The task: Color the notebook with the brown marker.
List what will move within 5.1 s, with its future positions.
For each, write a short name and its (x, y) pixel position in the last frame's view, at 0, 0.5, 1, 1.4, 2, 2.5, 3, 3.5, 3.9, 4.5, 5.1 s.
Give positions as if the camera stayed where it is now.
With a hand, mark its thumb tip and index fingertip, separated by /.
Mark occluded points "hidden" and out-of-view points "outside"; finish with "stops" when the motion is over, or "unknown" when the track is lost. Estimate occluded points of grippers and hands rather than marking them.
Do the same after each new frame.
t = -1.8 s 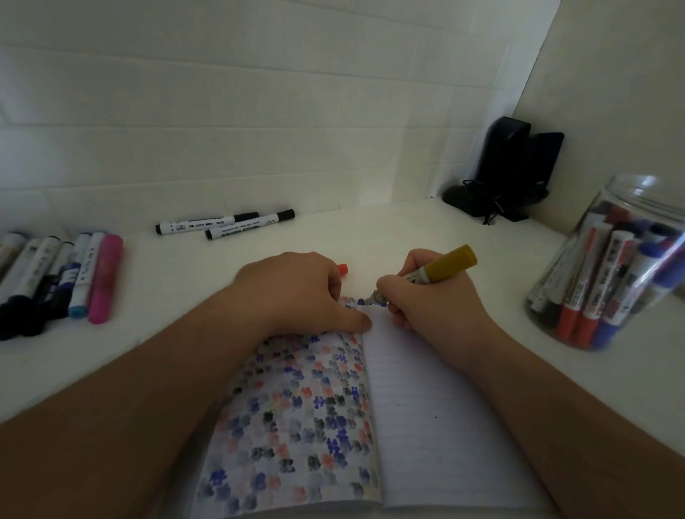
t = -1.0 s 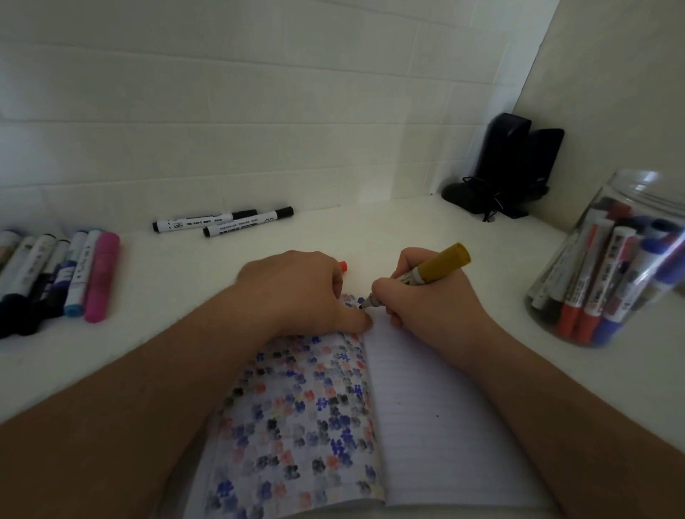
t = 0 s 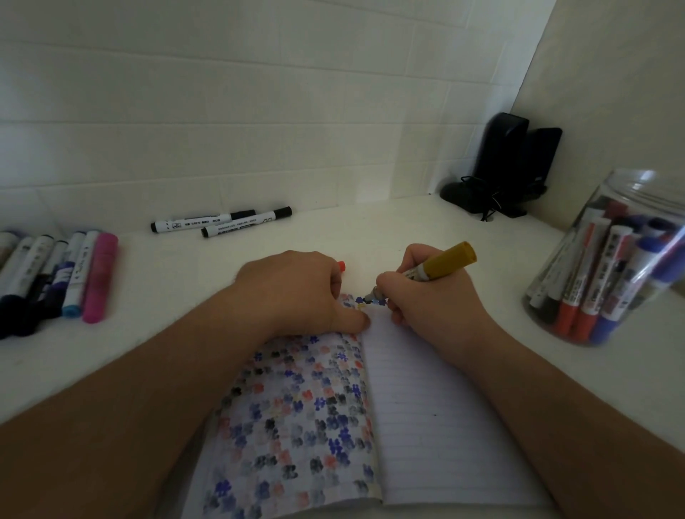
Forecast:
brown marker: (424, 272) (439, 263) (468, 253) (439, 264) (441, 262) (654, 53) outside outside outside (656, 223) hidden
red marker: (338, 268) (338, 268) (338, 268) (338, 268) (338, 268) (338, 268) (338, 268) (338, 268) (338, 268) (338, 268) (319, 245)
left hand: (372, 319)/(330, 301) (373, 319)/(339, 282) (376, 272)/(365, 252) (385, 283)/(378, 260) (389, 277)/(381, 252) (403, 291)/(406, 227) (396, 287)/(401, 246) (394, 287)/(400, 253) (391, 286)/(398, 258) (378, 283)/(388, 281) (338, 243)/(339, 232)
right hand: (383, 283)/(403, 288) (386, 271)/(409, 275) (428, 246)/(435, 250) (399, 265)/(408, 261) (391, 260)/(410, 269) (603, 76)/outside (673, 126)/outside (668, 127)/outside outside (635, 184)/(637, 241) (515, 204)/(498, 211)

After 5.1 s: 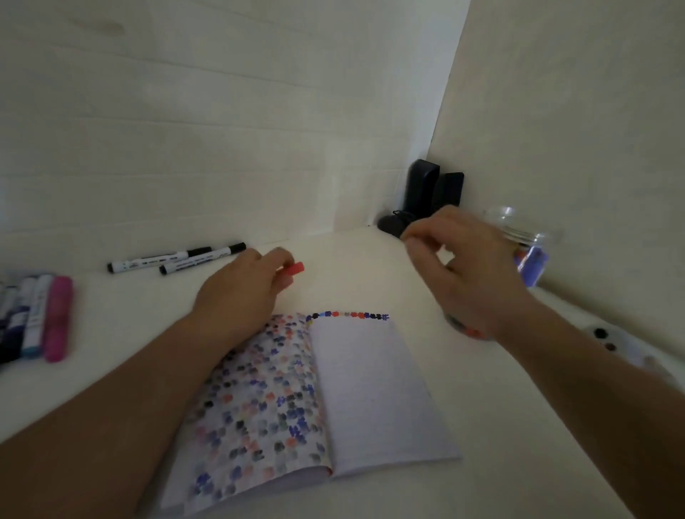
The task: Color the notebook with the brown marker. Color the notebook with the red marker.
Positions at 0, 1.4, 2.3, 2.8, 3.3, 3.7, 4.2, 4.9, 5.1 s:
red marker: (273, 275) (312, 298) (378, 274) (364, 290) (359, 293) stops
left hand: (289, 272)/(290, 263) (313, 304)/(317, 299) (323, 329)/(316, 298) (320, 334)/(312, 287) stops
right hand: (414, 236)/(406, 241) (315, 301)/(324, 305) (341, 272)/(347, 276) (338, 300)/(353, 307) (336, 306)/(351, 309) stops

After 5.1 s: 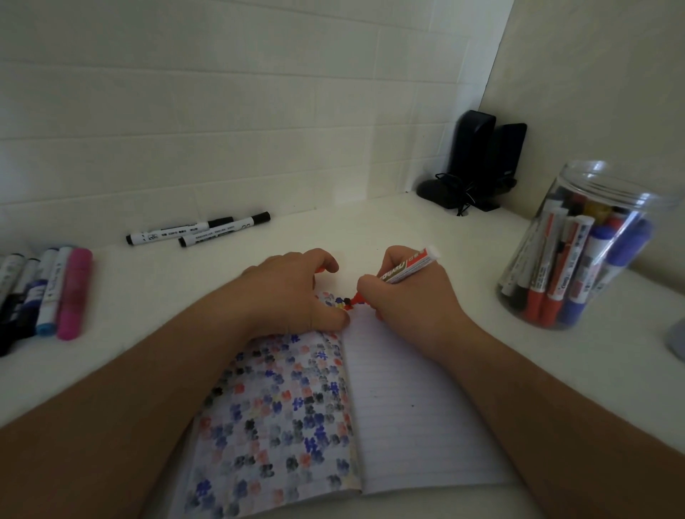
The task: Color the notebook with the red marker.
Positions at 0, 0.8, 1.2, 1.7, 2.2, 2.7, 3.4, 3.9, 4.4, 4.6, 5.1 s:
red marker: (395, 275) (425, 243) (404, 248) (387, 243) (402, 237) (591, 147) (652, 154) (601, 239) (611, 239) (612, 255) (608, 247)
left hand: (352, 318)/(341, 264) (329, 254)/(339, 237) (336, 256)/(348, 248) (337, 249)/(345, 248) (343, 267)/(370, 272) (355, 301)/(368, 300) (354, 302)/(369, 296) (353, 304)/(365, 302) stops
right hand: (365, 284)/(388, 289) (427, 236)/(404, 239) (404, 240)/(395, 252) (387, 227)/(387, 243) (371, 257)/(370, 258) (611, 118)/(632, 110) outside (627, 172)/(614, 204) (620, 160)/(628, 196) (607, 168)/(653, 197) (625, 162)/(621, 191)

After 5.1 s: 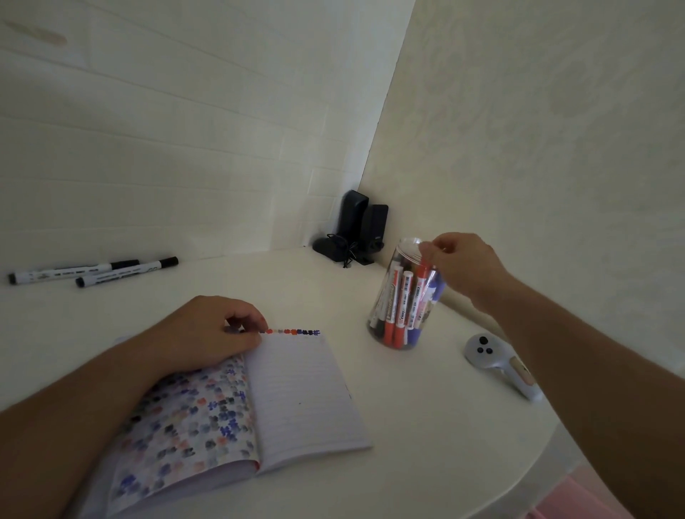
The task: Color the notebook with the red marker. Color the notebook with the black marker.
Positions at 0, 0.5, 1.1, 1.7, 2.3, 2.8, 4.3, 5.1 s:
red marker: (418, 290) (417, 291) (414, 303) stops
black whiteboard marker: (127, 272) (127, 272) (127, 272) (127, 272) (133, 272) (225, 222) (318, 288) (305, 301)
left hand: (258, 333)/(268, 331) (257, 336)/(267, 333) (257, 336)/(267, 333) (140, 284)/(146, 261) (143, 283)/(131, 263) (237, 219)/(232, 244) (291, 295)/(302, 286) (262, 346)/(246, 327)
right hand: (424, 241)/(424, 258) (420, 239)/(423, 252) (410, 248)/(411, 248) (211, 352)/(217, 329) (210, 353)/(210, 344) (208, 352)/(222, 366) (308, 277)/(304, 283) (275, 308)/(289, 312)

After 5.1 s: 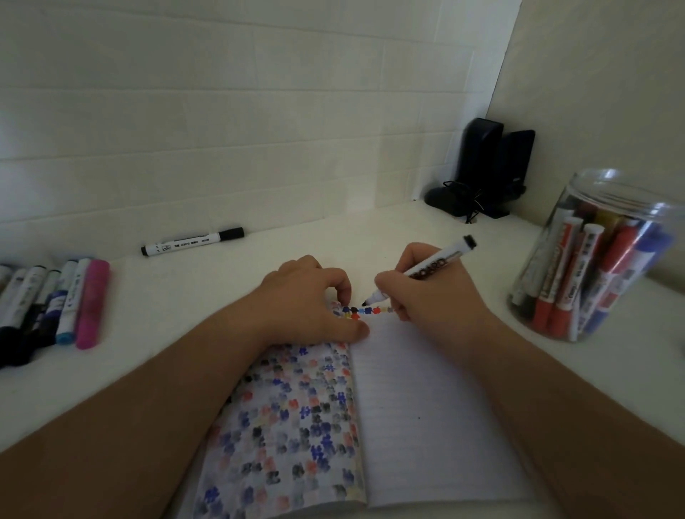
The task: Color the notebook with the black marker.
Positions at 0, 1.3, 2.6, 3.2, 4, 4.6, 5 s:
black whiteboard marker: (420, 271) (410, 276) (409, 277) (442, 254) (409, 254) (403, 268) (491, 186)
left hand: (368, 327)/(349, 302) (364, 333)/(351, 305) (364, 332)/(352, 304) (346, 278)/(350, 232) (374, 295)/(365, 240) (382, 296)/(391, 286) (396, 338)/(393, 311)
right hand: (381, 281)/(399, 286) (378, 295)/(398, 298) (380, 292)/(398, 294) (419, 249)/(410, 253) (399, 241)/(394, 253) (391, 260)/(419, 251) (471, 177)/(537, 93)

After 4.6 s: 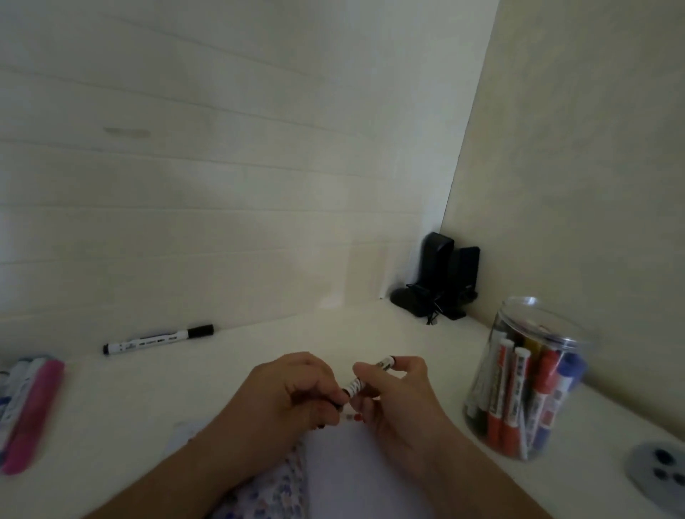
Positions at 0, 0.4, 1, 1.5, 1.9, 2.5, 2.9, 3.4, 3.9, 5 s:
black whiteboard marker: (362, 382) (429, 321) (574, 282) (559, 314) (571, 319) (564, 339) (558, 352) (552, 368) stops
black whiteboard marker: (158, 339) (158, 339) (158, 339) (158, 339) (158, 339) (158, 339) (161, 339) (222, 304) (374, 378) (418, 363)
left hand: (339, 415)/(348, 404) (352, 461)/(351, 429) (344, 466)/(349, 429) (344, 467)/(351, 432) (345, 465)/(350, 434) (340, 450)/(345, 432) (177, 345)/(196, 319) (242, 308)/(238, 298) (348, 406)/(344, 399) (331, 448)/(323, 397)
right hand: (353, 370)/(380, 359) (415, 309)/(459, 251) (554, 274)/(606, 226) (541, 298)/(562, 253) (558, 297)/(577, 268) (539, 298)/(522, 305) outside/(232, 474) (265, 457)/(260, 452) (341, 361)/(342, 374) (384, 338)/(382, 362)

